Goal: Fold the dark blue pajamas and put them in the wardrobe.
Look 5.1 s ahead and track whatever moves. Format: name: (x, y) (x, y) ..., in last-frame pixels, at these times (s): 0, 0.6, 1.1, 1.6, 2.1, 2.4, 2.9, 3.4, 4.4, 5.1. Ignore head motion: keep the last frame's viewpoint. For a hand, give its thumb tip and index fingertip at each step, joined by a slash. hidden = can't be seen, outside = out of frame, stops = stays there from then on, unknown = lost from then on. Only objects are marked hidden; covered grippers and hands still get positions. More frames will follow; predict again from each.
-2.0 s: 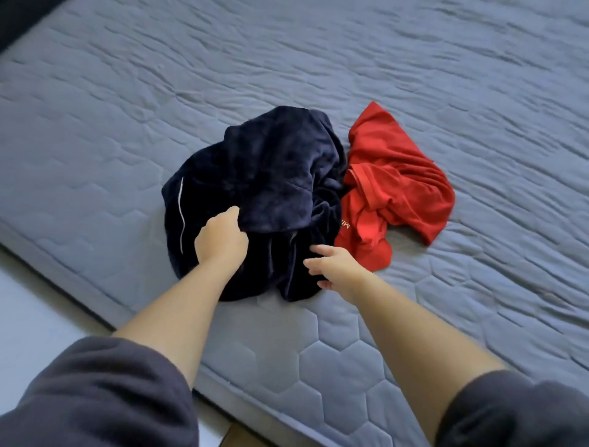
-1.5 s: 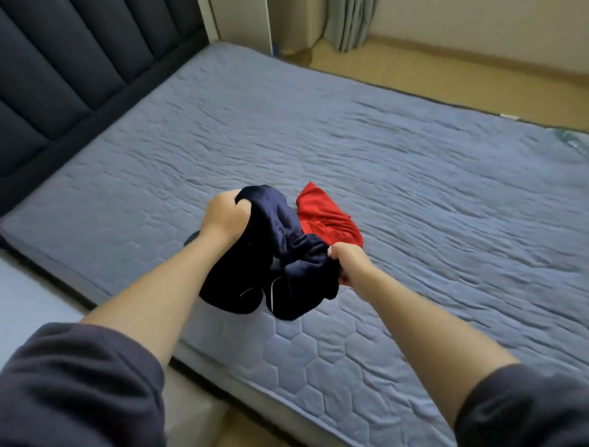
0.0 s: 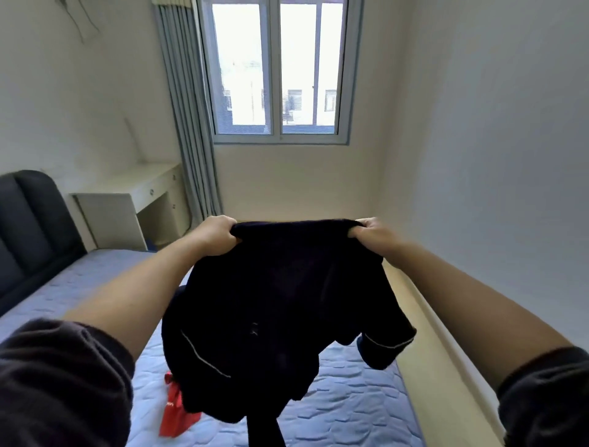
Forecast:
dark blue pajama top: (276, 309) (325, 309) (320, 330) (287, 307) (283, 288) (275, 306) (273, 340) (270, 423) (281, 439) outside
left hand: (241, 238)/(237, 239) (309, 307)/(305, 300) (291, 221)/(298, 224) (289, 162)/(297, 162) (204, 144)/(214, 149) (178, 185)/(176, 200) (198, 219)/(194, 233) (238, 392)/(234, 391) outside outside
right hand: (348, 233)/(341, 241) (303, 190)/(302, 195) (353, 239)/(355, 240) (295, 262)/(309, 247) (385, 263)/(377, 268) (375, 240)/(367, 240) (350, 231)/(352, 231) (316, 384)/(318, 379) outside outside/(381, 443)

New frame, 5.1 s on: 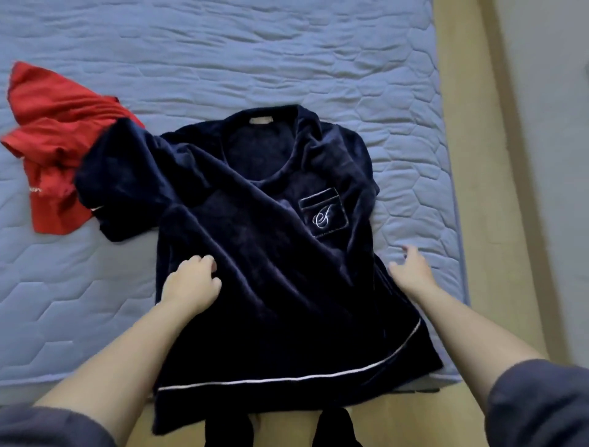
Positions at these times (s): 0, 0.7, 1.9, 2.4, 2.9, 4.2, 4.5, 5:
dark blue pajama top: (271, 267) (284, 257) (211, 248) (168, 225) (191, 257) (119, 224) (159, 222) (166, 205)
crumpled red shirt: (57, 143) (57, 143) (57, 143) (57, 143) (57, 143) (57, 143) (57, 143) (12, 50)
left hand: (213, 274)/(211, 265) (261, 234)/(250, 200) (113, 184)/(111, 174) outside outside outside outside outside
right hand: (391, 261)/(404, 245) (474, 140)/(460, 133) (158, 206)/(150, 198) (60, 224)/(64, 206) (145, 201)/(152, 187) (38, 151)/(42, 147) (69, 163)/(56, 119) outside/(0, 31)

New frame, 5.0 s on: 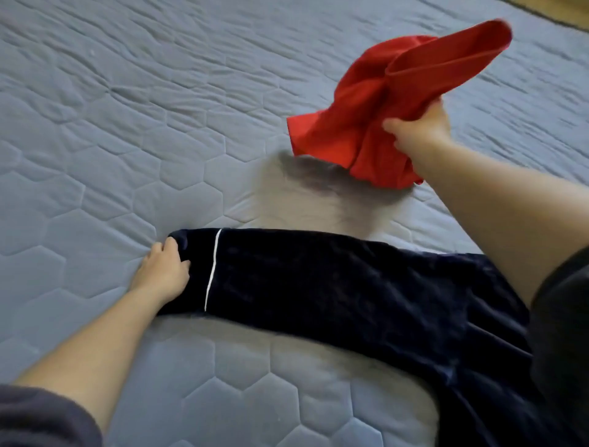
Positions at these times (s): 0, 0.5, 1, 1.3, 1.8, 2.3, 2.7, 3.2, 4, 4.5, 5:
dark blue pajama top: (492, 369) outside outside outside outside outside outside outside outside outside outside
crumpled red shirt: (382, 111) (357, 162) stops
left hand: (185, 261)/(172, 253) (152, 225)/(123, 214) (328, 320)/(322, 275) outside/(438, 416) outside outside outside outside outside outside outside
right hand: (383, 121)/(411, 98) (352, 232)/(358, 204) (437, 338)/(448, 306) (511, 445)/(521, 403) outside outside outside outside outside outside outside

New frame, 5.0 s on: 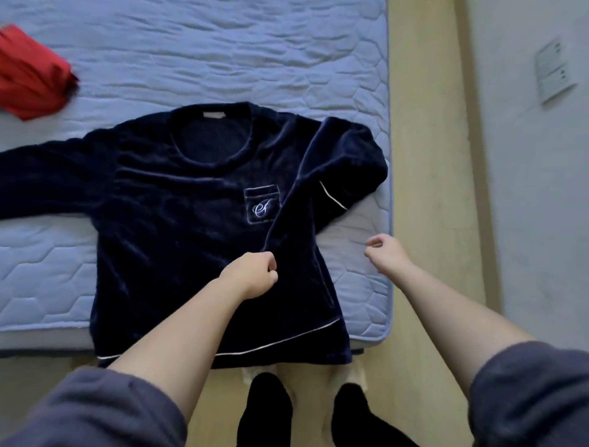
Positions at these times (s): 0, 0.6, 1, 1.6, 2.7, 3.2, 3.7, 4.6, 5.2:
dark blue pajama top: (212, 235) (265, 175) (276, 151) (283, 164) (251, 196) (236, 238) (232, 251) (242, 262) (247, 244)
left hand: (272, 270)/(275, 269) (348, 165)/(350, 170) (371, 135)/(364, 123) (335, 122)/(334, 121) (330, 211)/(311, 194) (340, 286)/(329, 290) (340, 322)/(320, 323) (346, 331)/(338, 332) (334, 324)/(326, 340)
right hand: (366, 250)/(363, 245) (429, 144)/(431, 137) (429, 173)/(427, 167) (397, 167)/(397, 166) (409, 185)/(402, 176) (317, 245)/(323, 246) (325, 273)/(331, 278) (341, 291)/(346, 294) (344, 302)/(344, 297)

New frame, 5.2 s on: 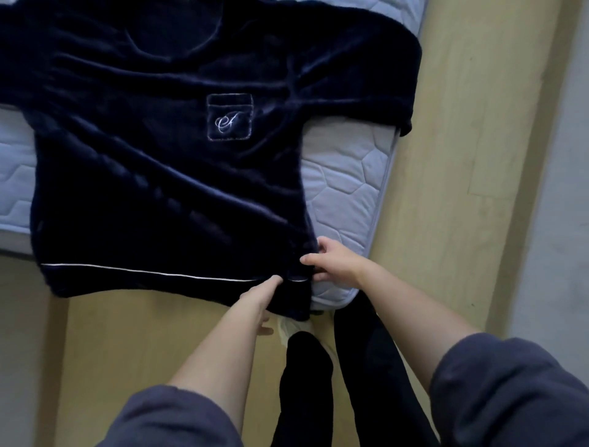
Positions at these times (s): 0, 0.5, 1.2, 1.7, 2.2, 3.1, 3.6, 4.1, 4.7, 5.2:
dark blue pajama top: (170, 166) (159, 180) (225, 70) outside outside (76, 131) (130, 165) (153, 158) (161, 157) (165, 155)
left hand: (284, 281)/(276, 296) (265, 318)/(276, 335) (388, 64)/(390, 48) (419, 40)/(412, 32) outside outside (45, 180)/(48, 182) (90, 167)/(91, 168) (94, 159)/(100, 166) (103, 162)/(104, 172)
right hand: (300, 259)/(302, 253) (299, 256)/(310, 261) (423, 118)/(410, 128) (451, 93)/(436, 102) (570, 38)/(555, 46) (37, 196)/(21, 147) (214, 103)/(252, 107) (289, 100)/(308, 101) (293, 43)/(315, 53) (252, 68)/(262, 34)

